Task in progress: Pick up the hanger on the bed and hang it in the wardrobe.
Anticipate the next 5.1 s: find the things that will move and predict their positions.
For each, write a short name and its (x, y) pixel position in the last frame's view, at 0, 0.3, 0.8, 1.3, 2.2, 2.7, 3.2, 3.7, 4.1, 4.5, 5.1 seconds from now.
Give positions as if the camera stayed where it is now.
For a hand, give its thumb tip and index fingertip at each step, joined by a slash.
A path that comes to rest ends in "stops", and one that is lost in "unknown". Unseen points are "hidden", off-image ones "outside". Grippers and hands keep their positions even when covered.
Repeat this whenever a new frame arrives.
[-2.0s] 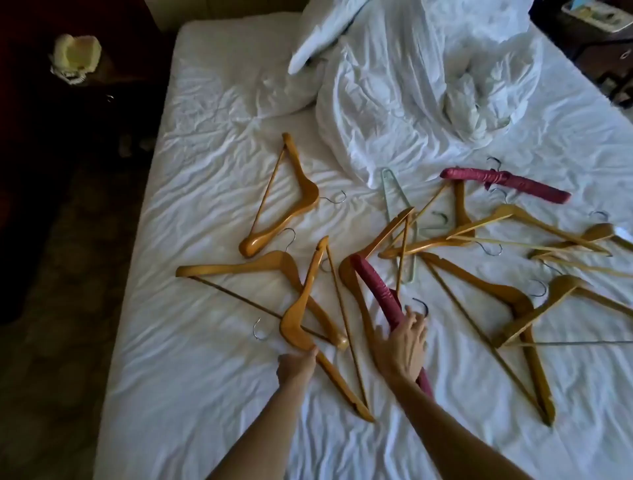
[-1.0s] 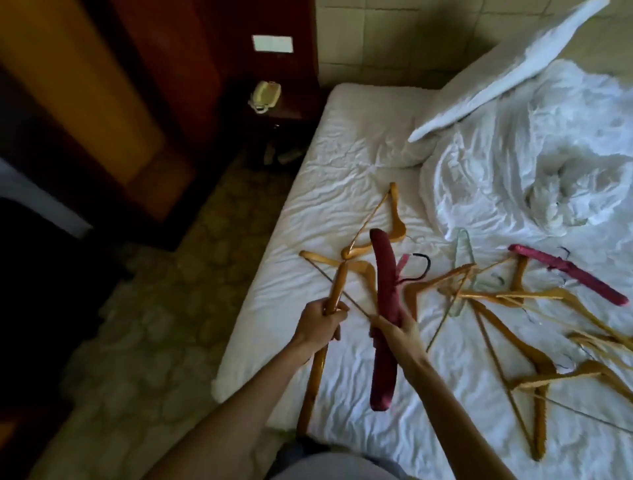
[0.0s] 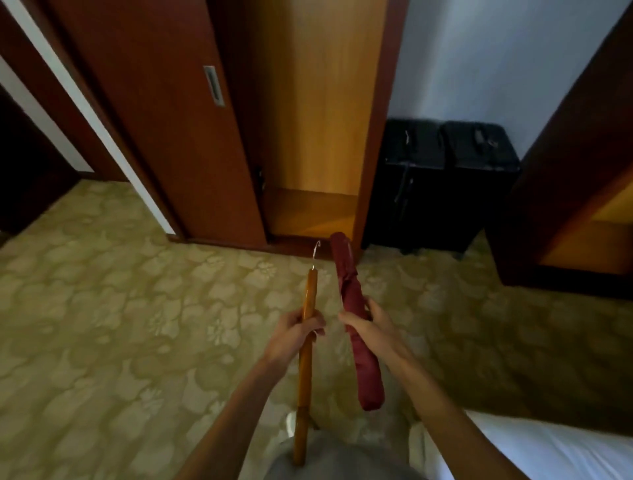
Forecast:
wooden hanger: (309, 307) (286, 220) (311, 120) outside outside outside hidden hidden hidden hidden hidden
red padded hanger: (353, 302) (322, 215) (337, 120) outside outside outside hidden hidden hidden hidden hidden
left hand: (322, 325)/(325, 325) (297, 230)/(299, 231) (319, 128)/(320, 133) outside outside outside (345, 111)/(344, 114) (317, 222)/(312, 218) (315, 332)/(310, 330) (370, 354)/(364, 351) outside
right hand: (336, 312)/(344, 301) (306, 220)/(316, 216) (326, 124)/(329, 121) outside outside outside (354, 87)/(350, 87) (320, 245)/(317, 242) (243, 321)/(243, 321) (315, 415)/(314, 409) outside

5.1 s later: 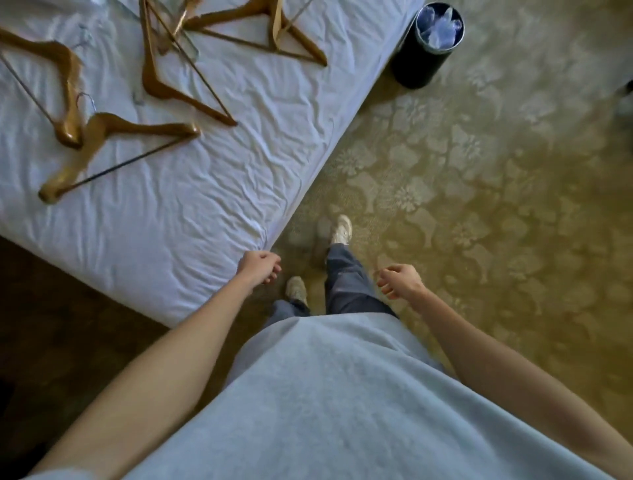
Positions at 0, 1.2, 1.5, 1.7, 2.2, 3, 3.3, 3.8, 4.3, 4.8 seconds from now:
wide-shouldered wooden hanger: (277, 10) (277, 10) (277, 10) (277, 10) (285, 18) outside outside (323, 170) outside outside
wooden hanger: hidden outside outside outside outside outside outside (326, 46) outside hidden
left hand: (276, 259)/(280, 266) (319, 13)/(325, 15) outside outside outside outside outside (375, 70)/(388, 58) outside unknown
right hand: (385, 274)/(380, 280) outside outside outside outside outside outside (358, 49)/(359, 49) outside unknown

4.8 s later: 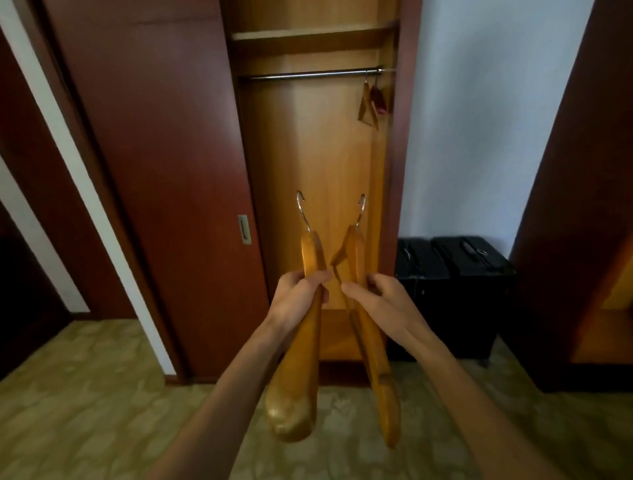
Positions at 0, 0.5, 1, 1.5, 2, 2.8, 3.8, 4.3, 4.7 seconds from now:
wide-shouldered wooden hanger: (314, 277) (265, 174) (272, 130) (314, 105) (338, 99) (350, 102) hidden hidden hidden
wooden hanger: (356, 267) (299, 171) (311, 134) (340, 101) (357, 94) (365, 96) hidden hidden hidden
left hand: (330, 271)/(331, 292) (281, 172)/(280, 184) (286, 127)/(285, 137) (324, 100)/(326, 109) (346, 92)/(346, 104) (356, 99)/(359, 106) (350, 286)/(346, 285) (347, 382)/(342, 375) (379, 416)/(373, 411)
right hand: (338, 280)/(336, 282) (283, 171)/(288, 177) (292, 131)/(299, 137) (325, 100)/(327, 108) (346, 93)/(346, 102) (355, 100)/(354, 108) (360, 285)/(356, 288) (283, 397)/(281, 396) (306, 460)/(303, 454)

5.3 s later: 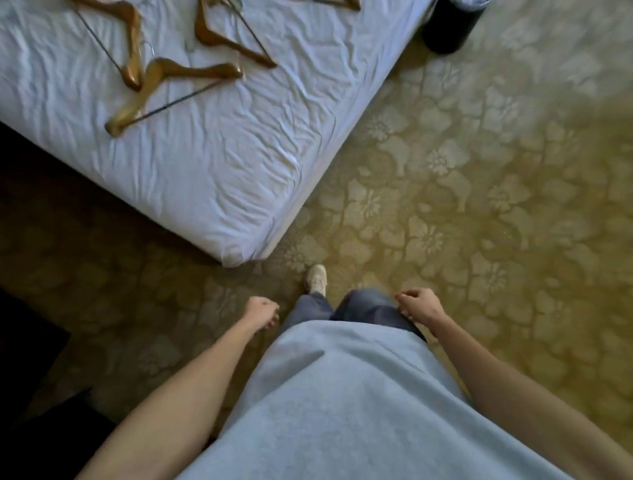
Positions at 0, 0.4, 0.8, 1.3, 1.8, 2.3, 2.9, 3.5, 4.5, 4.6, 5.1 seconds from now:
wooden hanger: hidden outside outside outside outside outside outside outside (598, 286) (584, 387) outside
light wooden hanger: hidden outside outside outside outside outside outside outside (368, 341) (360, 416) outside
left hand: (275, 310)/(277, 317) (363, 116)/(367, 122) (357, 92)/(365, 89) (375, 2)/(382, 7) outside outside outside outside (575, 237)/(555, 286) (552, 330)/(535, 373) outside
right hand: (402, 299)/(398, 305) (464, 211)/(461, 219) (467, 37)/(458, 47) outside outside outside outside outside (553, 213)/(557, 220) (541, 318)/(545, 323) outside

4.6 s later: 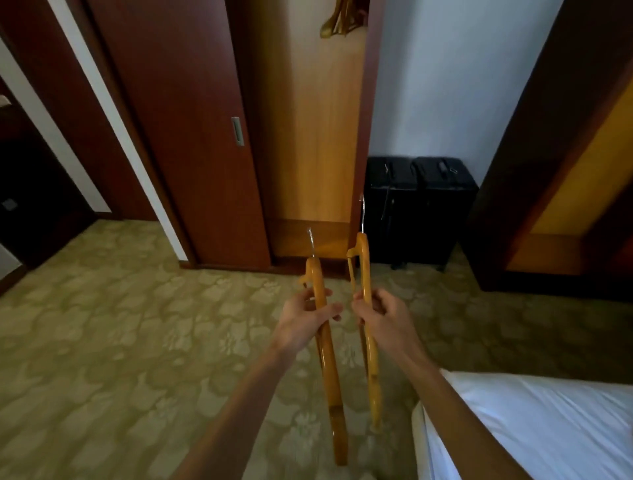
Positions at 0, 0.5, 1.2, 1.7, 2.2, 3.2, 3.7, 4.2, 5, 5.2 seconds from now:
wooden hanger: (318, 295) (308, 163) (278, 101) (292, 31) (310, 1) (334, 1) (331, 7) hidden hidden hidden
light wooden hanger: (364, 272) (330, 166) (303, 108) (317, 34) (327, 2) (346, 6) (340, 13) hidden hidden hidden
left hand: (342, 304)/(334, 294) (321, 162)/(321, 165) (285, 100)/(285, 103) (297, 24)/(299, 33) outside/(315, 2) outside/(339, 3) (323, 12)/(328, 19) (314, 142)/(316, 144) (303, 235)/(300, 234) (302, 258)/(298, 256)
right hand: (352, 303)/(351, 301) (324, 165)/(324, 164) (292, 101)/(291, 104) (302, 32)/(302, 38) outside/(314, 5) (334, 10)/(334, 14) (328, 25)/(332, 24) (322, 130)/(324, 131) (268, 253)/(265, 253) (247, 265)/(246, 262)

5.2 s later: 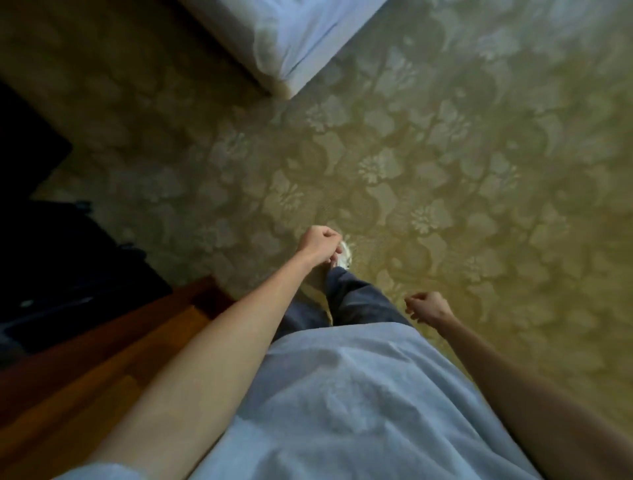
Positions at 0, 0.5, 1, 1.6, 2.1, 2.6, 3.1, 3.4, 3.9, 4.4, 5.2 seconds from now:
left hand: (333, 242)/(341, 246) (308, 182)/(314, 186) (383, 29)/(390, 32) outside outside outside outside outside outside outside outside
right hand: (411, 305)/(408, 313) (425, 162)/(418, 170) (505, 40)/(497, 49) outside outside outside outside outside outside outside outside

